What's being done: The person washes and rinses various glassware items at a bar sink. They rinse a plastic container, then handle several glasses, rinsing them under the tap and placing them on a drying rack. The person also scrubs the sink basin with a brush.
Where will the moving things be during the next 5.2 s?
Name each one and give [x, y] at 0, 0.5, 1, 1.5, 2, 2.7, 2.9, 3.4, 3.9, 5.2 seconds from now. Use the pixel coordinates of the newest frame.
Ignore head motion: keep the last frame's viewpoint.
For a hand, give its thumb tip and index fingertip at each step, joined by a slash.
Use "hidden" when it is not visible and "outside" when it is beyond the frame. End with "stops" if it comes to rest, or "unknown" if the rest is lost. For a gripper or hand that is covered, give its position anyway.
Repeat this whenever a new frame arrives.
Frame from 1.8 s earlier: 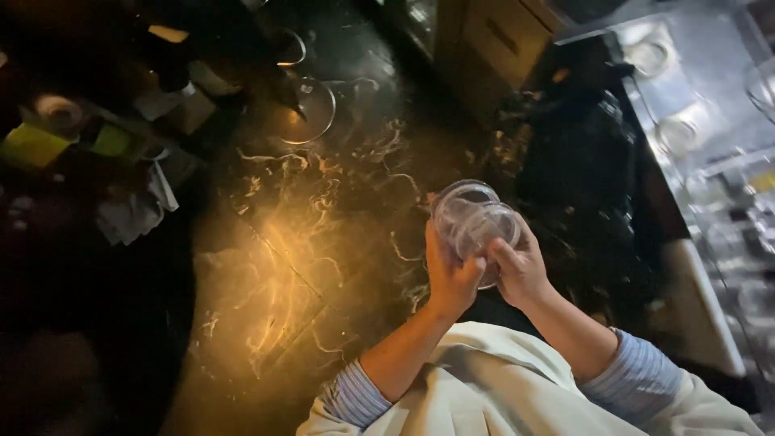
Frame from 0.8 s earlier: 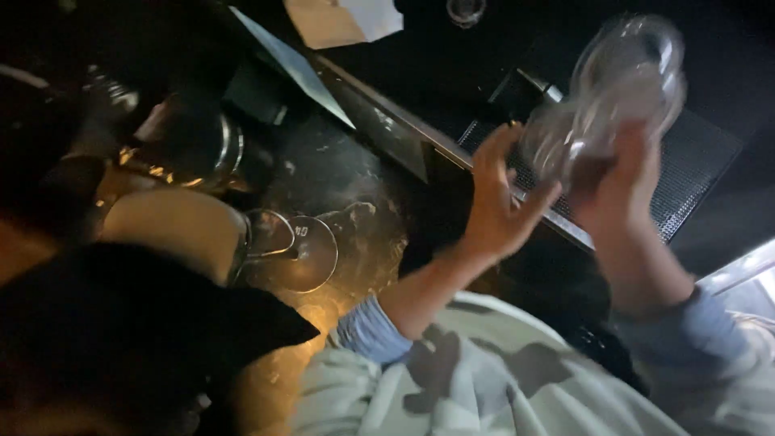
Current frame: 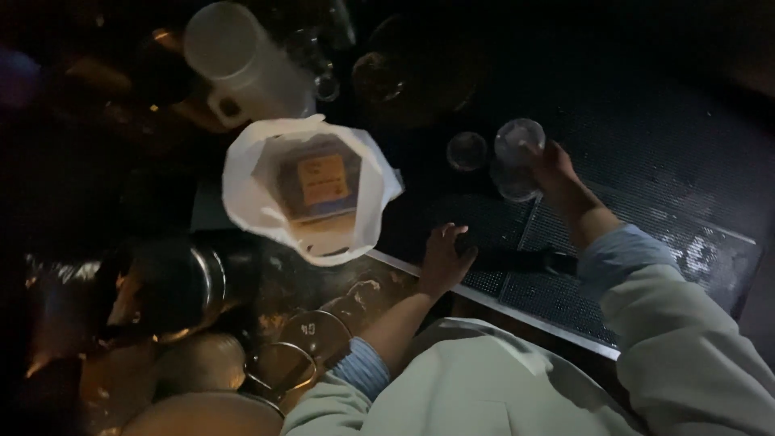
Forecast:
left hand: [476, 249]/[466, 228] [518, 231]/[522, 221] [653, 405]/[666, 408] outside outside outside outside outside outside outside
right hand: [525, 142]/[527, 140] [597, 221]/[608, 200] [731, 418]/[738, 382] outside outside outside outside outside outside outside

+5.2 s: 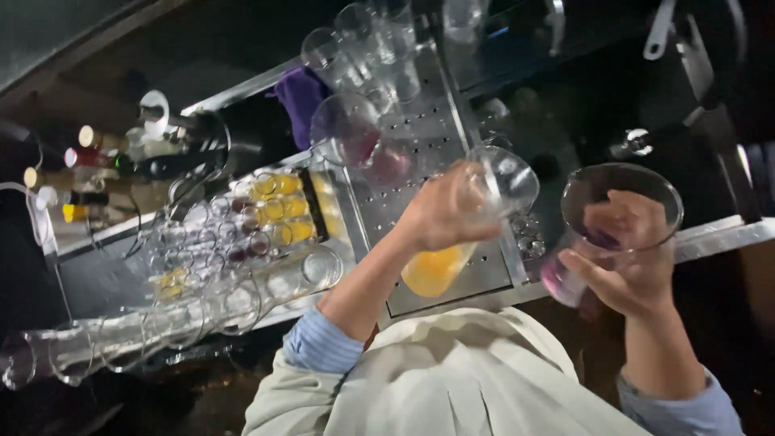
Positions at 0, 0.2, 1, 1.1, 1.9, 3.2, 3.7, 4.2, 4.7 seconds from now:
glass carafe with orange juice residue: [466, 224] [491, 223] [502, 246] [503, 245] [484, 228] [338, 231] [341, 232] [363, 169] [366, 142]
glass carafe with purple residue: [602, 236] [628, 269] [647, 283] [647, 282] [653, 256] [426, 98] stops
glass carafe with pink residue: [361, 140] [361, 140] [361, 140] [361, 140] [361, 140] [361, 140] [478, 187] [521, 225] [531, 228]
left hand: [501, 230]/[484, 170] [547, 201]/[523, 181] [550, 197]/[536, 218] [549, 196]/[538, 219] [511, 251]/[488, 170] [373, 234]/[294, 234] [370, 235]/[289, 235] [393, 169]/[313, 151] [389, 148]/[314, 127]
right hand: [566, 251]/[611, 201] [597, 267]/[626, 243] [616, 278]/[661, 264] [611, 274]/[661, 264] [617, 258]/[661, 228] [359, 193]/[393, 124] [445, 204]/[486, 145] [570, 187]/[543, 203] [584, 191]/[553, 198]

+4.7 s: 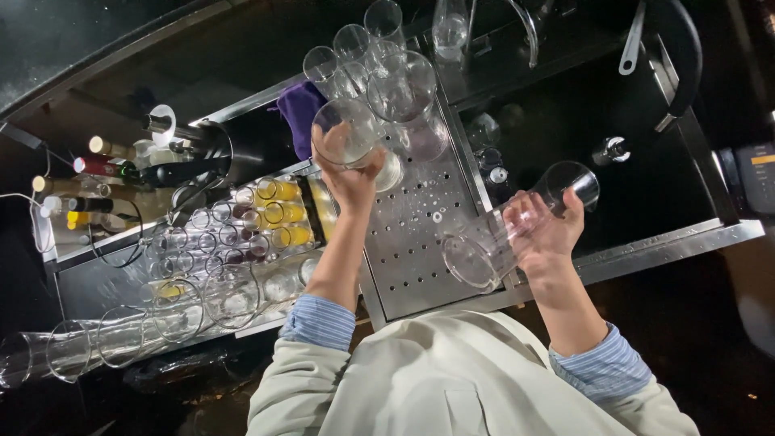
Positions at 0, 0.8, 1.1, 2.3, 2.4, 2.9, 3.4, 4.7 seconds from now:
glass carafe with pink residue: [518, 228] [410, 226] [408, 214] stops
clear glass carafe: [269, 287] [269, 287] [269, 287] [269, 287] [269, 287] [408, 322] [680, 319] [744, 266]
clear glass carafe: [218, 299] [218, 299] [218, 299] [218, 299] [218, 299] [245, 310] [510, 290] [588, 313]
left hand: [382, 151]/[311, 131] [401, 241]/[381, 213] [398, 249]/[390, 232] [265, 325]/[214, 332] [263, 320]/[210, 324] [273, 298]/[236, 283] [520, 307]/[514, 252] [577, 248]/[595, 268]
right hand: [565, 189]/[538, 198] [389, 248]/[415, 189] [379, 244]/[417, 176] [287, 327]/[298, 258] [278, 321]/[292, 253] [379, 343]/[395, 290] [637, 314]/[662, 310] [700, 269]/[767, 201]

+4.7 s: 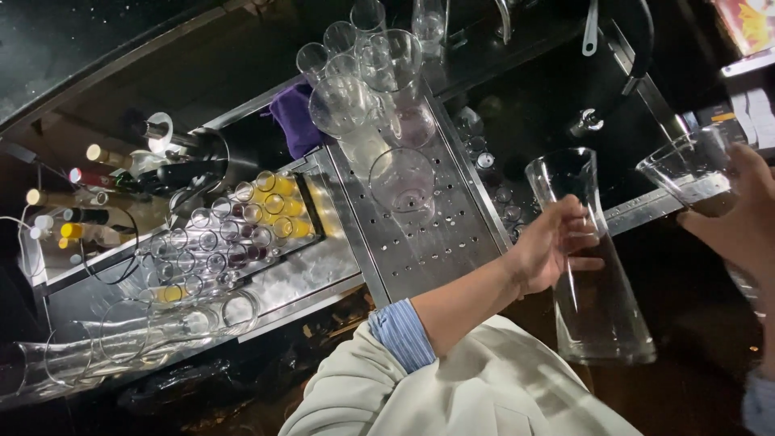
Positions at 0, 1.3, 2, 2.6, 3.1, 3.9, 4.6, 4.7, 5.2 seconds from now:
clear glass carafe: [721, 206] [465, 240] [478, 227] [483, 226] [472, 228] [511, 243] outside outside outside
clear glass carafe: [587, 260] [390, 265] [398, 259] [401, 259] [385, 261] [388, 313] outside outside outside
left hand: [569, 199]/[588, 220] [422, 272]/[376, 248] [419, 289]/[380, 248] [360, 286]/[364, 286] [413, 293]/[336, 245] [425, 312]/[361, 292] outside outside outside
right hand: [682, 216]/[729, 145] [431, 259]/[470, 215] [445, 252]/[470, 212] [533, 227]/[532, 229] [455, 266]/[479, 202] [484, 284]/[493, 221] outside outside outside

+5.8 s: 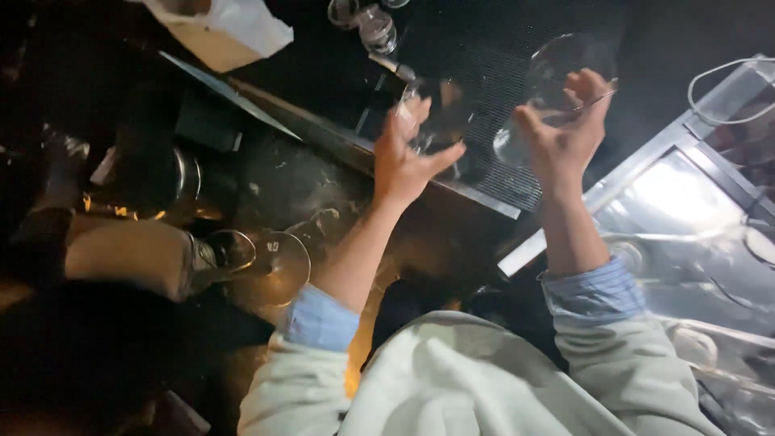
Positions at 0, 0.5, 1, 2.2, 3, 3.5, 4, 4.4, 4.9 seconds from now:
clear glass carafe: [555, 97] [478, 42] [460, 46] stops
clear glass carafe: [434, 119] [405, 16] [418, 35] stops
clear glass carafe: hidden hidden hidden outside outside outside outside outside [579, 266]
clear glass carafe: hidden hidden hidden outside outside outside outside outside [444, 240]
left hand: [459, 146]/[420, 99] [418, 18]/outside [451, 79]/[446, 53] outside outside outside outside outside [455, 272]/[457, 227]
right hand: [521, 102]/[574, 73] [452, 30]/[488, 7] [504, 147]/[530, 139] outside outside outside outside outside [555, 276]/[622, 231]

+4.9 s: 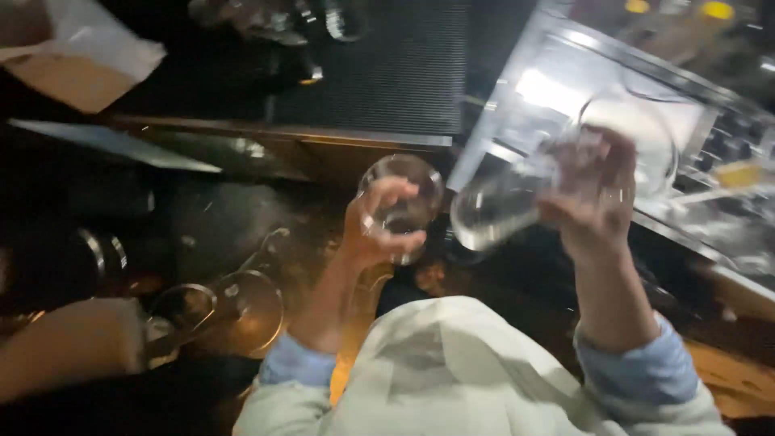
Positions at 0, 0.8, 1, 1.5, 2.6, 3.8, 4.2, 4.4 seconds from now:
clear glass carafe: [559, 182] outside outside outside hidden hidden hidden hidden
clear glass carafe: [401, 208] outside outside outside hidden hidden hidden hidden
left hand: [425, 240]/[411, 190] outside [417, 5]/outside [622, 205]/[627, 180] outside outside outside outside
right hand: [533, 205]/[588, 129] outside [445, 12]/outside [724, 254]/[743, 255] outside outside outside outside

